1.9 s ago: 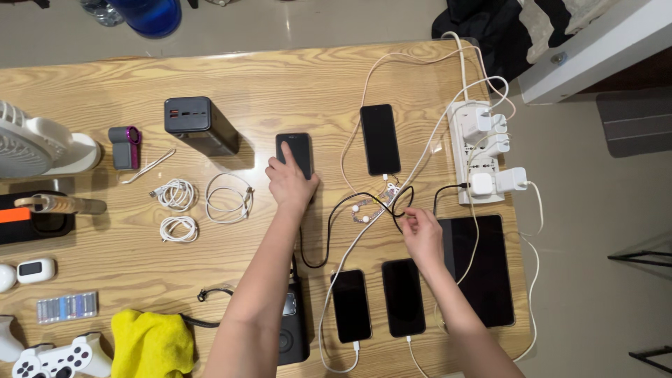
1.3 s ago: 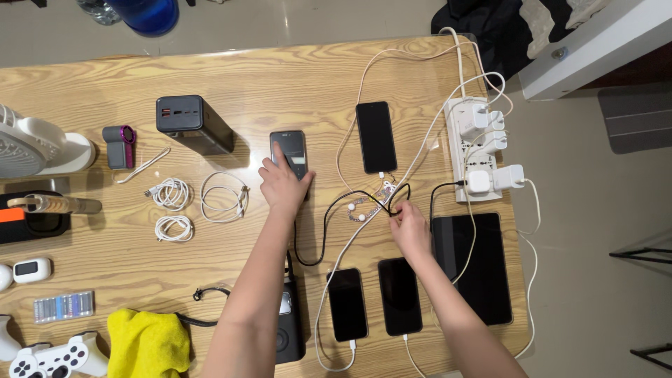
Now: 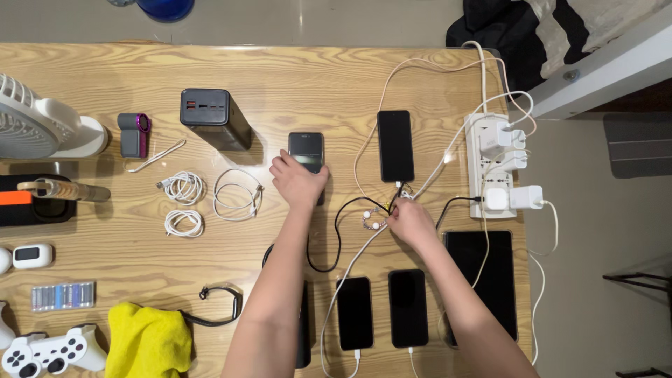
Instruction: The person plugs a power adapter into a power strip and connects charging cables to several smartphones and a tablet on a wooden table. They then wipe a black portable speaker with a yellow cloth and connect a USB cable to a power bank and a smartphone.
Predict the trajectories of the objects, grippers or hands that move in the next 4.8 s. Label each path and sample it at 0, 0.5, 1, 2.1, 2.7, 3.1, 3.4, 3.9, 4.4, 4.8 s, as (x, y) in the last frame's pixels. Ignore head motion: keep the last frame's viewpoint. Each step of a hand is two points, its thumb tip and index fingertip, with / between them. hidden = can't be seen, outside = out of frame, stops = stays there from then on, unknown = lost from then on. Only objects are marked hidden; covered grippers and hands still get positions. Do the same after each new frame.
left hand: (325, 167)/(280, 151) (326, 162)/(285, 148) (330, 166)/(281, 146) (313, 249)/(299, 246) (314, 236)/(299, 217) (355, 217)/(357, 189) (361, 228)/(357, 195) (281, 288)/(270, 266) outside/(221, 362) outside/(101, 375)
right hand: (390, 220)/(397, 216) (385, 218)/(397, 214) (397, 212)/(404, 199) (385, 190)/(385, 183) (396, 227)/(397, 217) (382, 216)/(391, 208) (384, 218)/(390, 204) (382, 253)/(387, 238) (362, 341)/(362, 326) outside/(316, 376)

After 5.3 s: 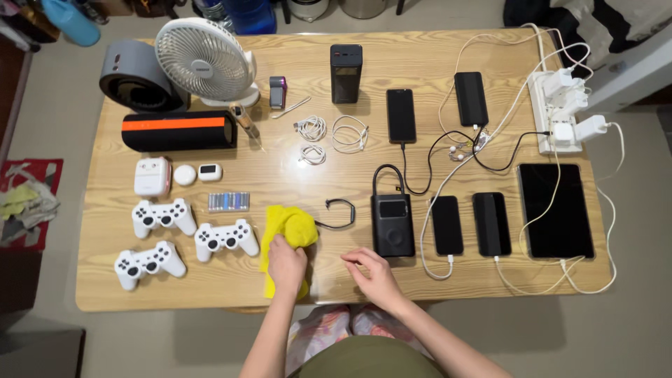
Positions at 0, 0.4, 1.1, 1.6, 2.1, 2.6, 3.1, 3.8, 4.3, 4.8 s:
yellow cloth: (290, 236) (316, 244) (399, 279) (396, 279) (402, 281) (408, 285) (415, 286) (330, 254) (340, 251) (337, 241)
black portable air pump with hose loop: (393, 225) (393, 225) (393, 225) (393, 225) (393, 225) (393, 225) (393, 206) (392, 213) stops
black fitness band: (351, 214) (351, 214) (351, 214) (345, 206) (328, 210) (327, 205) (327, 205) (327, 205) (327, 205) (325, 196)
left hand: (297, 247)/(283, 237) (287, 228)/(303, 221) (344, 226)/(341, 199) (332, 220)/(331, 212) (314, 221)/(314, 215) (372, 207)/(351, 199) (413, 221)/(365, 192) (318, 236)/(318, 229) (343, 232)/(332, 218) (319, 207)/(314, 205)
right hand: (349, 265)/(345, 258) (358, 240)/(339, 233) (403, 271)/(394, 263) (402, 274)/(396, 267) (408, 272)/(402, 267) (415, 280)/(408, 271) (423, 283)/(416, 276) (342, 252)/(338, 243) (349, 268)/(354, 262) (389, 240)/(392, 236)

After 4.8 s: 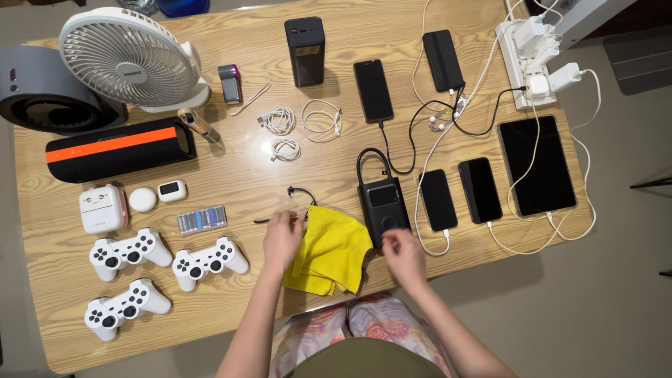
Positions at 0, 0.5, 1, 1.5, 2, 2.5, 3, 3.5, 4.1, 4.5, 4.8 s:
yellow cloth: (328, 250) (328, 250) (328, 250) (330, 266) (407, 249) (389, 228) (384, 230) (353, 221) (346, 215) (361, 232) (374, 205)
black portable air pump with hose loop: (384, 210) (378, 206) (378, 207) (394, 214) (394, 214) (373, 208) (371, 209) (333, 211) (324, 224) (334, 237) (349, 260)
left hand: (302, 219)/(295, 216) (308, 213)/(303, 205) (303, 205)/(294, 202) (332, 245)/(319, 237) (360, 217)/(375, 223) (355, 209)/(355, 211) (364, 211)/(363, 208) (332, 218)/(341, 210) (327, 220)/(330, 204) (334, 225)/(333, 205) (331, 224)/(343, 213)
right hand: (383, 242)/(385, 236) (361, 225)/(395, 195) (362, 228)/(398, 196) (363, 270)/(367, 251) (410, 264)/(427, 229) (387, 229)/(397, 204) (387, 227)/(387, 207) (353, 215)/(350, 188) (345, 212)/(345, 164) (370, 227)/(365, 199) (383, 188)/(361, 193)

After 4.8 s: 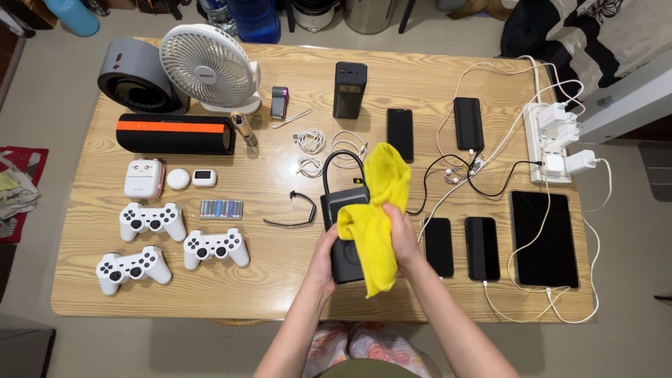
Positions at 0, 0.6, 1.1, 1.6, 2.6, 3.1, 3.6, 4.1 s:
yellow cloth: (378, 218) (380, 249) (375, 245) (391, 236) (351, 263) (349, 255) (348, 253) (378, 265)
black portable air pump with hose loop: (344, 233) (359, 211) (343, 216) (354, 245) (351, 216) (353, 205) (348, 200) (336, 234)
left hand: (337, 225)/(350, 219) (350, 214)/(377, 222) (350, 225)/(341, 210) (323, 222)/(363, 220) (333, 232)/(363, 223) (338, 234)/(363, 225) (340, 221)/(371, 217) (319, 219)/(351, 214)
right hand: (389, 204)/(369, 206) (370, 270)/(394, 241) (395, 242)/(386, 230) (416, 212)/(390, 216) (341, 278)/(345, 238) (338, 274)/(341, 235) (344, 278)/(341, 239) (374, 277)/(380, 257)

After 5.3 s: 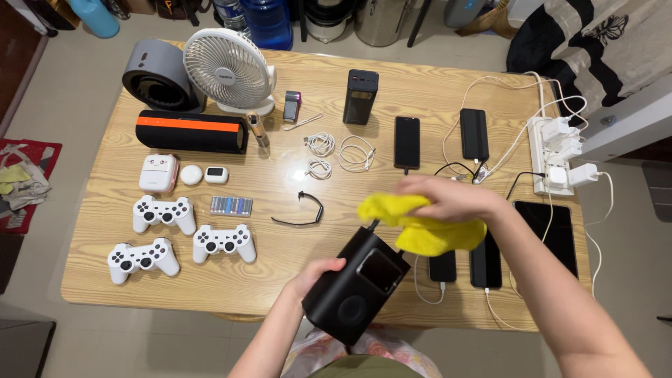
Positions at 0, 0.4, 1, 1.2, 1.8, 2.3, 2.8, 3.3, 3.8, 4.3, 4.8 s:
yellow cloth: (425, 224) (412, 229) (379, 262) (392, 251) (403, 235) (374, 239) (381, 253) (402, 251) (391, 218) (392, 252) (377, 229)
black portable air pump with hose loop: (357, 286) (361, 287) (337, 273) (343, 271) (357, 251) (347, 221) (358, 212) (377, 211) (363, 209) (366, 206) (348, 207)
left hand: (342, 260)/(361, 271) (342, 268)/(366, 276) (339, 281)/(361, 238) (345, 285)/(366, 239) (351, 259)/(370, 230) (342, 225)/(367, 222) (355, 206)/(371, 202) (358, 195)/(346, 184) (374, 205)/(350, 180) (326, 183)/(349, 180) (316, 180)/(364, 177)
right hand: (405, 220)/(390, 207) (396, 222)/(378, 209) (396, 269)/(393, 243) (398, 248)/(391, 238) (396, 233)/(397, 221) (380, 235)/(400, 196) (382, 257)/(390, 231) (413, 212)/(400, 204) (398, 198)/(406, 163) (401, 225)/(395, 223) (374, 237)/(384, 201)

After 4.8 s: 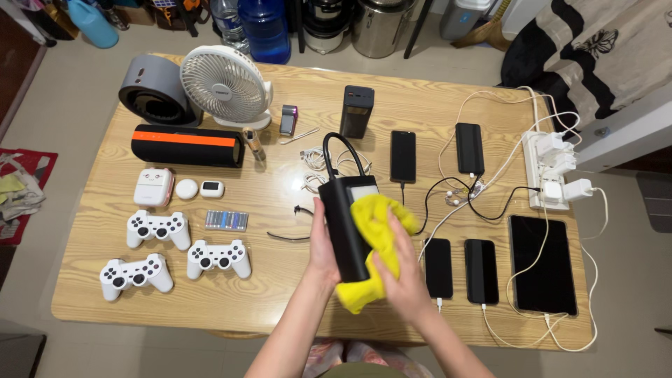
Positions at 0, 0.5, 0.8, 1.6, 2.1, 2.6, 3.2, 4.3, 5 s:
yellow cloth: (376, 250) (364, 244) (353, 252) (364, 256) (399, 270) (398, 268) (398, 224) (444, 241) (357, 257)
black portable air pump with hose loop: (346, 227) (336, 191) (343, 200) (344, 222) (360, 259) (357, 265) (348, 297) (342, 267) (336, 213)
left hand: (314, 199)/(363, 196) (335, 223)/(362, 213) (325, 210)/(364, 212) (342, 241)/(359, 226) (373, 280)/(366, 212) (371, 273)/(362, 219) (366, 290)/(373, 243) (313, 240)/(347, 239) (303, 202)/(350, 200)
right hand: (373, 258)/(382, 221) (338, 253)/(338, 215) (343, 273)/(337, 234) (371, 256)/(365, 228) (408, 247)/(400, 225) (407, 256)/(394, 237) (400, 274)/(376, 247) (467, 224)/(449, 216) (347, 295)/(349, 262)

